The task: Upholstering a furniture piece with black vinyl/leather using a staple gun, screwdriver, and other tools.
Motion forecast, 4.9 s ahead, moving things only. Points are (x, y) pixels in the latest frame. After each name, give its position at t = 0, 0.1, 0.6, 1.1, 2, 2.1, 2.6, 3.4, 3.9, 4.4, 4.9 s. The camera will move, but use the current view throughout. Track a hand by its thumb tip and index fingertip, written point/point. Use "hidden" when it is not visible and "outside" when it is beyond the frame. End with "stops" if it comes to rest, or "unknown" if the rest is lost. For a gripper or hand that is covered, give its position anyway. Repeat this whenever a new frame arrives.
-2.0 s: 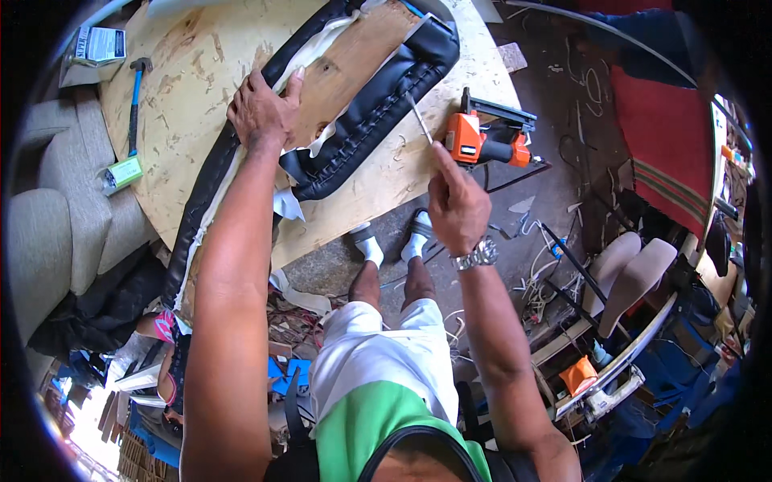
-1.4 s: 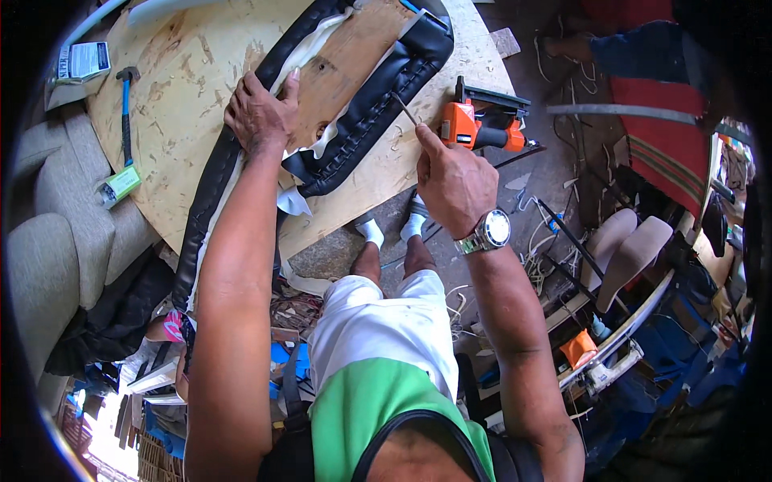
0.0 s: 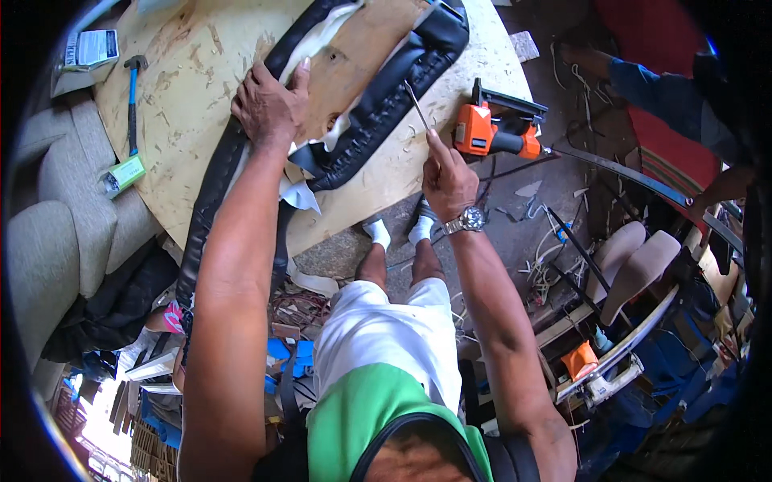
wooden panel with black vinyl padding: (289, 137) (297, 130) (291, 137) (278, 134) (288, 148) (290, 143) (282, 134) (283, 135) (277, 137) (267, 132) (286, 144)
screwdriver with yellow and black handle: (429, 130) (439, 127) (431, 143) (401, 118) (428, 156) (432, 150) (429, 139) (419, 148) (394, 143) (392, 143) (405, 158)
right hand: (430, 162)/(428, 131) (439, 156)/(439, 127) (439, 176)/(434, 145) (413, 148)/(416, 127) (430, 178)/(433, 153) (432, 171)/(436, 147) (429, 159)/(432, 135) (426, 181)/(424, 149) (409, 174)/(402, 140) (408, 177)/(397, 145) (418, 187)/(409, 157)

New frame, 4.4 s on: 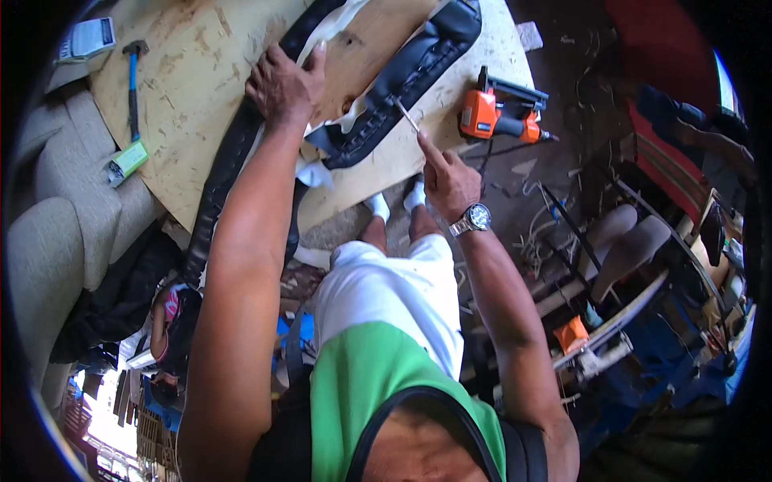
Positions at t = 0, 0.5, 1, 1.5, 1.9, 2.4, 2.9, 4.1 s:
wooden panel with black vinyl padding: (302, 118) (317, 130) (315, 123) (315, 131) (311, 126) (305, 119) (327, 131) (299, 160)
screwdriver with yellow and black handle: (420, 135) (431, 149) (426, 138) (428, 162) (419, 157) (401, 134) (428, 151) (411, 178)
right hand: (432, 165)/(424, 137) (440, 175)/(435, 149) (430, 162)/(422, 140) (435, 187)/(430, 162) (428, 185)/(421, 157) (414, 162)/(411, 132) (433, 167)/(426, 152) (418, 202)/(414, 180)

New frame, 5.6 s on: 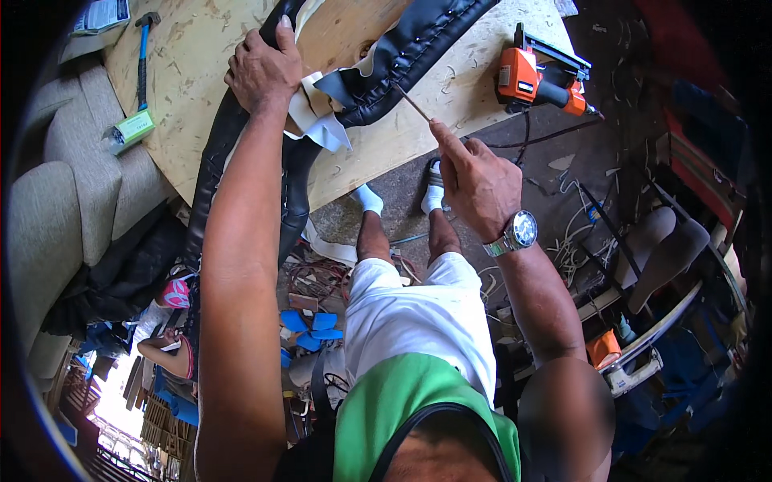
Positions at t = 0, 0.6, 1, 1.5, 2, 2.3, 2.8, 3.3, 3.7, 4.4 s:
wooden panel with black vinyl padding: (296, 108) (274, 95) (271, 76) (299, 100) (293, 106) (291, 104) (284, 104) (279, 105) (268, 97) (339, 121)
screwdriver with yellow and black handle: (432, 123) (408, 86) (391, 61) (436, 110) (442, 128) (432, 112) (415, 127) (388, 114) (388, 109) (431, 140)
left hand: (287, 25)/(254, 31) (274, 12)/(244, 20) (277, 3)/(246, 9) (300, 14)/(266, 23) (291, 24)/(258, 32) (289, 22)/(258, 30) (279, 24)/(248, 31) (271, 23)/(244, 32) (265, 23)/(240, 34) (374, 107)/(327, 79)
right hand: (444, 157)/(435, 122) (423, 128)/(413, 84) (396, 97)/(398, 62) (443, 130)/(437, 105) (450, 157)/(445, 127) (445, 136)/(432, 112) (426, 163)/(414, 128) (407, 147)/(395, 117) (412, 163)/(385, 114) (432, 169)/(431, 143)

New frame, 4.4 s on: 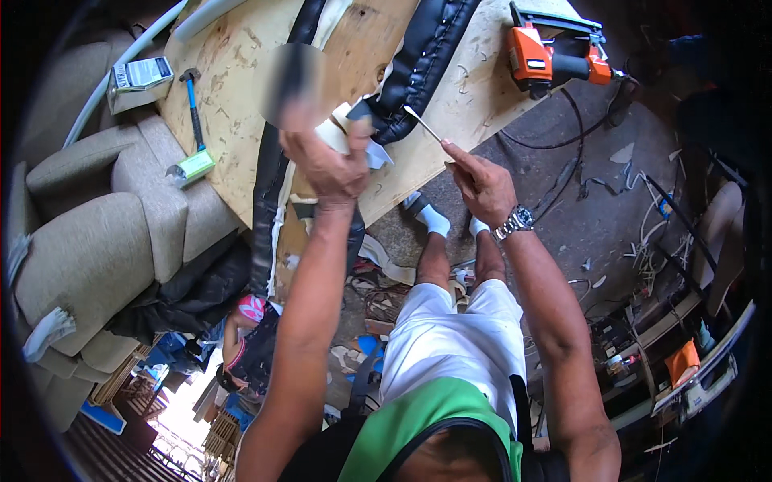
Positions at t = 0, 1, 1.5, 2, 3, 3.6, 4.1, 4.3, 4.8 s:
wooden panel with black vinyl padding: (332, 139) (297, 161) (295, 167) (286, 155) (307, 156) (289, 164) (286, 163) (289, 160) (285, 149)
screwdriver with yellow and black handle: (443, 142) (461, 145) (458, 136) (453, 131) (451, 120) (443, 142) (444, 142) (443, 140) (436, 147)
left hand: (359, 119)/(314, 105) (323, 122)/(312, 122) (315, 124)/(308, 117) (301, 118)/(298, 109) (322, 110)/(322, 105) (309, 106)/(301, 103) (304, 109)/(298, 106) (308, 104)/(301, 103) (306, 98)/(299, 97)
right hand: (452, 172)/(441, 144) (416, 182)/(400, 155) (403, 173)/(383, 146) (376, 154)/(358, 129) (435, 139)/(407, 124) (391, 177)/(372, 154) (379, 180)/(362, 154) (373, 176)/(362, 149) (360, 170)/(354, 143)

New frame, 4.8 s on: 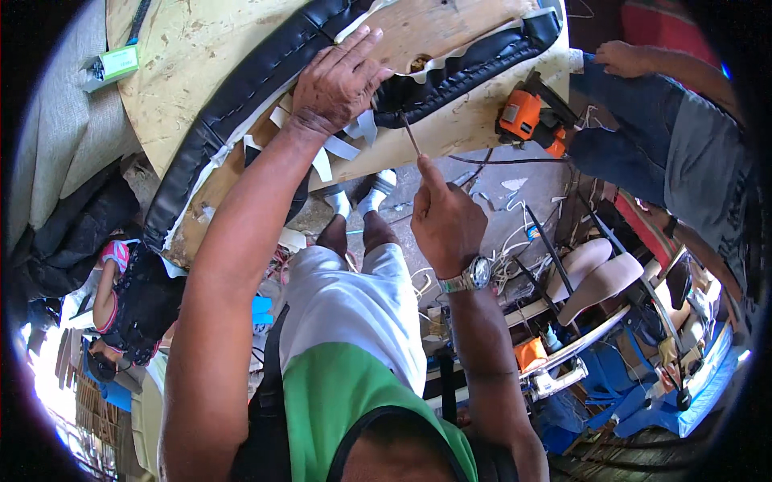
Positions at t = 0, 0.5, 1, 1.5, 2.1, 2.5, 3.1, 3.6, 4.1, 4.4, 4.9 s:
wooden panel with black vinyl padding: (320, 111) (331, 123) (346, 126) (329, 116) (316, 83) (298, 99) (349, 62) (338, 27) (323, 30) (302, 88) (310, 91)
screwdriver with yellow and black handle: (421, 157) (410, 148) (414, 142) (442, 235) (350, 60) outside outside stops
left hand: (385, 72)/(372, 62) (398, 76)/(394, 64) (408, 84)/(403, 72) (390, 77)/(383, 64) (376, 61)/(375, 56) (393, 47)/(386, 38) (387, 71)/(381, 52) (386, 32)/(376, 28) (369, 28)/(360, 24) (379, 48)/(374, 43) (392, 68)/(371, 48)
right hand: (420, 189)/(423, 158) (423, 186)/(428, 162) (426, 173)/(429, 155) (447, 264)/(444, 254) (440, 155)/(396, 95) outside outside unknown

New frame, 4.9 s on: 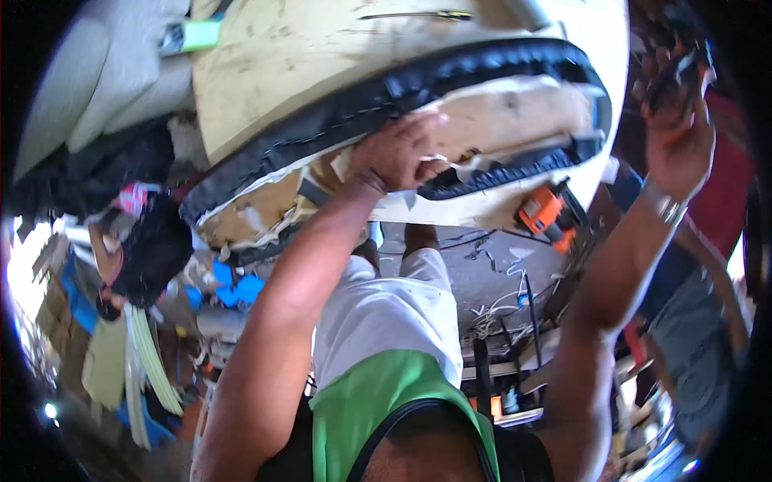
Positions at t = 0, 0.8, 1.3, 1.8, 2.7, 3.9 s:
wooden panel with black vinyl padding: (380, 159) (381, 202) (377, 200) (383, 205) (401, 216) (445, 252)
orange and black cutting pliers: (673, 82) (444, 250) (440, 247) (443, 244) (459, 255) (456, 301)
left hand: (447, 166)/(438, 140) (442, 190)/(443, 176) (442, 188)/(444, 173) (448, 194)/(446, 181) (451, 205)/(445, 198) (491, 253)/(494, 229)
right hand: (701, 121)/(680, 72) (435, 275)/(448, 262) (430, 272)/(446, 259) (425, 272)/(440, 266) (447, 279)/(456, 271) (442, 322)/(458, 309)

